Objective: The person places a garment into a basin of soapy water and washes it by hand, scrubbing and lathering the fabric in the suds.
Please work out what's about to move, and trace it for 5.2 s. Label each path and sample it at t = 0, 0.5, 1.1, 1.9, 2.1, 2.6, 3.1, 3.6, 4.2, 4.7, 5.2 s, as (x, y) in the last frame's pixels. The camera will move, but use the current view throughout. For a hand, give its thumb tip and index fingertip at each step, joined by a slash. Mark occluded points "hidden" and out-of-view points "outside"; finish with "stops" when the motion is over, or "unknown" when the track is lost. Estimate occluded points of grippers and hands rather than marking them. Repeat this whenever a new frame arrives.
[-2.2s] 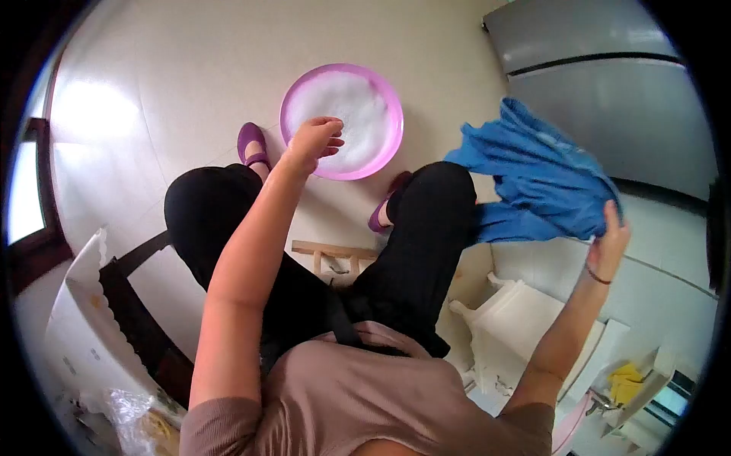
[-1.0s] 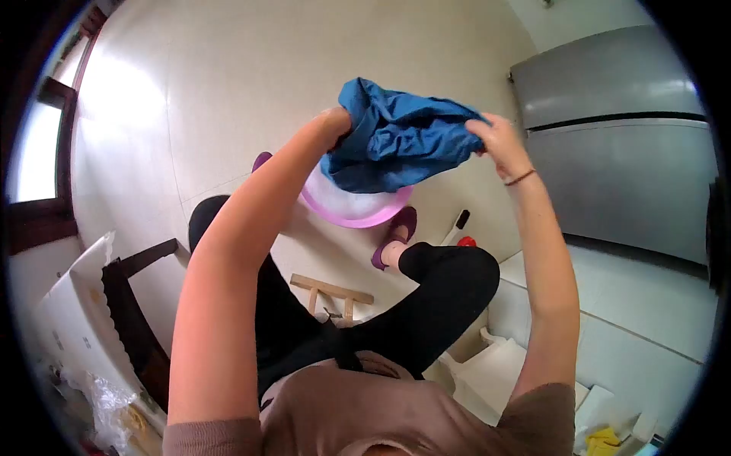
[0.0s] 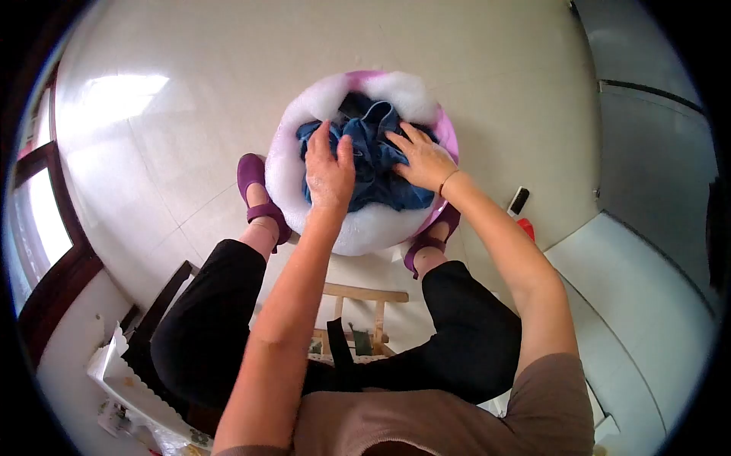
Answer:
blue denim garment: (370, 154) (363, 145) (358, 140) (364, 154) (358, 146) (364, 146) (359, 166) (364, 153) (368, 173) (361, 157) (375, 158)
left hand: (349, 140)/(329, 121) (322, 154)/(309, 155) (359, 144)/(347, 139) (330, 158)/(328, 160) (332, 157)/(322, 158) (340, 155)/(332, 153) (316, 154)/(343, 147) (343, 151)/(342, 153) (340, 153)/(330, 155) (321, 143)/(348, 138) (345, 162)/(353, 157)
right hand: (397, 167)/(389, 134) (375, 195)/(361, 160) (367, 169)/(364, 153) (389, 151)/(391, 140) (399, 154)/(397, 128) (376, 166)/(374, 151) (377, 158)/(363, 153) (397, 142)/(400, 110) (375, 139)/(378, 139) (354, 187)/(355, 172) (404, 151)/(409, 145)

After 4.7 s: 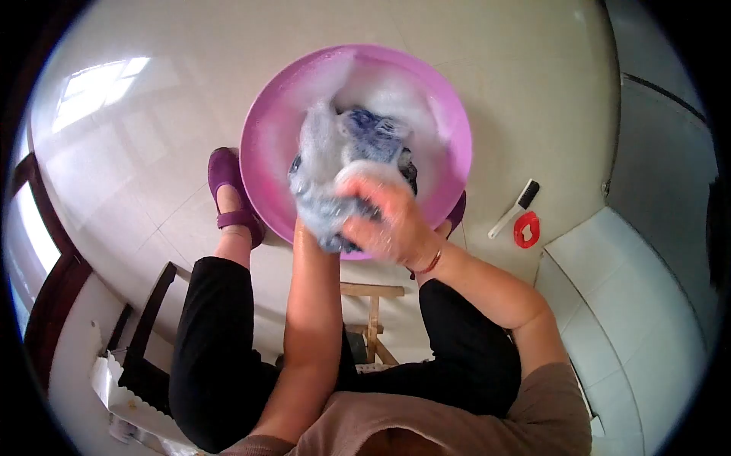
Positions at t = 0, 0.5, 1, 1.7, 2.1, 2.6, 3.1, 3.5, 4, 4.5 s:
blue denim garment: (352, 165) (369, 158) (361, 155) (364, 139) (359, 138) (353, 138) (358, 131) (362, 124) stops
left hand: (300, 144)/(334, 134) (331, 163)/(342, 156) (352, 144)/(316, 131) (331, 133)/(327, 133) (343, 139)/(323, 132) (330, 127)/(326, 124) (344, 147)/(328, 137) (345, 98)/(340, 111) (339, 150)/(328, 135) (336, 104)/(338, 101)
right hand: (343, 214)/(343, 191) (407, 150)/(413, 142) (366, 158)/(368, 147) (369, 179)/(374, 153) (365, 171)/(365, 149) (374, 166)/(372, 149) (372, 150)/(371, 134) (377, 137)/(376, 122) (363, 155)/(357, 132) (377, 126)/(384, 106)

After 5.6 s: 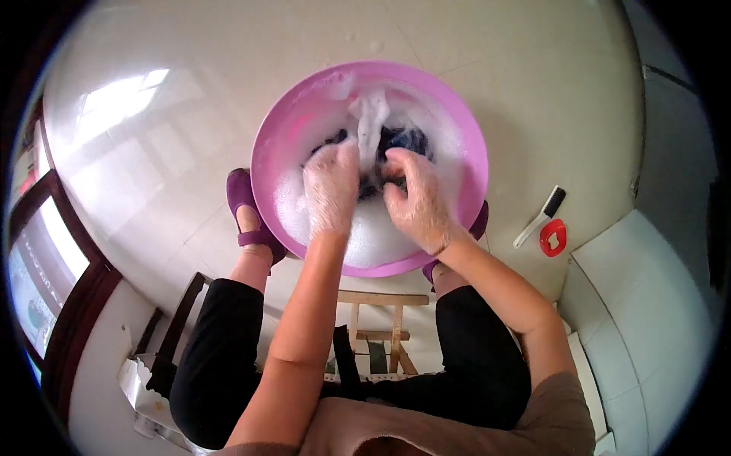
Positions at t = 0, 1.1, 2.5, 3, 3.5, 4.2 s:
left hand: (354, 148)/(358, 161) (357, 153)/(333, 143) (351, 142)/(336, 134) (336, 159)/(316, 143) (348, 132)/(336, 122) (349, 147)/(332, 137)
right hand: (393, 189)/(387, 157) (383, 173)/(384, 140) (386, 151)/(388, 143) (388, 186)/(387, 158) (372, 119)/(373, 112) (375, 178)/(380, 159)

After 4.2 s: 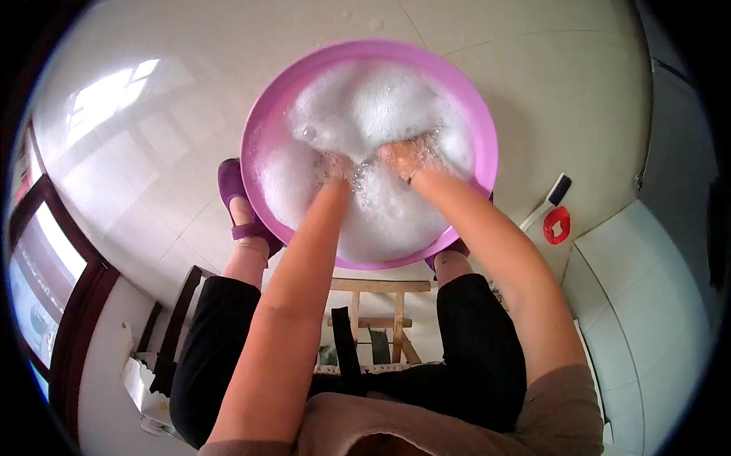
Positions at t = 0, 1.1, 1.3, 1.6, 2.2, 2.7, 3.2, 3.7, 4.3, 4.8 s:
blue denim garment: hidden hidden hidden (372, 135) (367, 132) (363, 130) (363, 134) (363, 138) (356, 124) (361, 124)
left hand: (347, 132)/(329, 122) (344, 137)/(334, 131) (339, 111)/(332, 112) (331, 154)/(329, 143) (343, 109)/(330, 109) (351, 130)/(316, 112) (344, 99)/(329, 98) (340, 134)/(321, 116) (325, 95)/(327, 98) (346, 150)/(334, 136)
right hand: (377, 165)/(381, 145) (381, 161)/(384, 149) (372, 122)/(380, 115) (383, 191)/(380, 163) (381, 135)/(383, 125) (387, 153)/(384, 109) (381, 135)/(381, 117) (380, 151)/(384, 111) (374, 116)/(382, 97) (380, 156)/(382, 147)

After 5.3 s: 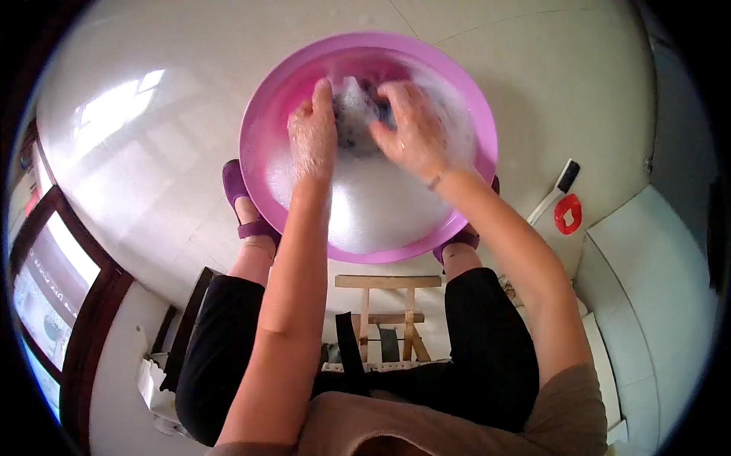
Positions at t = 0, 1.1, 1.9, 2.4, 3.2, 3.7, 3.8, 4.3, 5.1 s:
blue denim garment: (358, 115) (367, 135) (354, 117) (357, 121) (360, 127) (357, 120) (357, 118) (356, 123) (354, 130)
left hand: (326, 90)/(332, 93) (343, 133)/(328, 123) (303, 87)/(316, 90) (347, 125)/(323, 113) (359, 136)/(335, 114) (336, 92)/(325, 93) (332, 95)/(336, 103) (345, 134)/(325, 118) (350, 133)/(326, 105)
right hand: (385, 116)/(389, 89) (388, 162)/(389, 127) (384, 125)/(397, 104) (379, 140)/(381, 130) (379, 146)/(380, 119) (367, 102)/(374, 91) (379, 125)/(387, 107) (387, 142)/(392, 131) (384, 144)/(385, 113)

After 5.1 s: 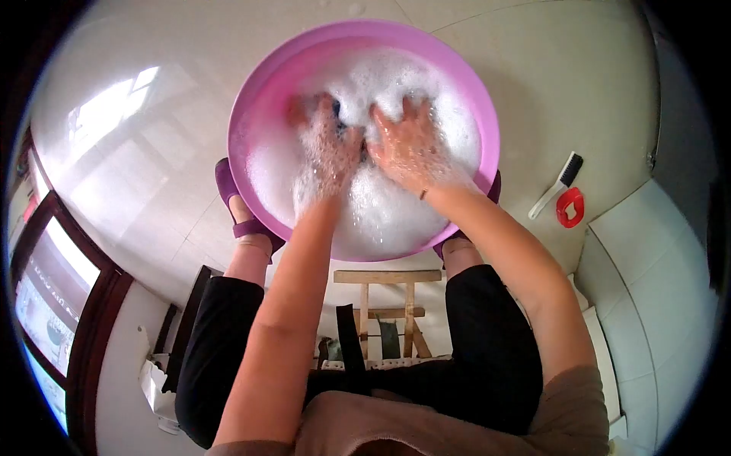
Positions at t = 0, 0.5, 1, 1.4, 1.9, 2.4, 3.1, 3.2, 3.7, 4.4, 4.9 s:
blue denim garment: (348, 124) (348, 120) (348, 115) (351, 116) (354, 117) hidden hidden hidden (360, 120) (348, 109) hidden
left hand: (344, 127)/(318, 99) (322, 103)/(311, 95) (358, 122)/(332, 89) (334, 112)/(321, 99) (358, 116)/(323, 90) (333, 108)/(323, 103) (343, 120)/(321, 107) (333, 119)/(312, 111) (342, 130)/(305, 111) (322, 85)/(321, 89) (336, 128)/(315, 113)
right hand: (379, 138)/(381, 105) (370, 104)/(380, 97) (383, 126)/(380, 94) (368, 114)/(381, 104) (387, 141)/(383, 109) (369, 96)/(372, 75) (383, 138)/(388, 130) (381, 130)/(386, 121) (383, 145)/(383, 106) (377, 114)/(383, 90) (368, 137)/(374, 125)

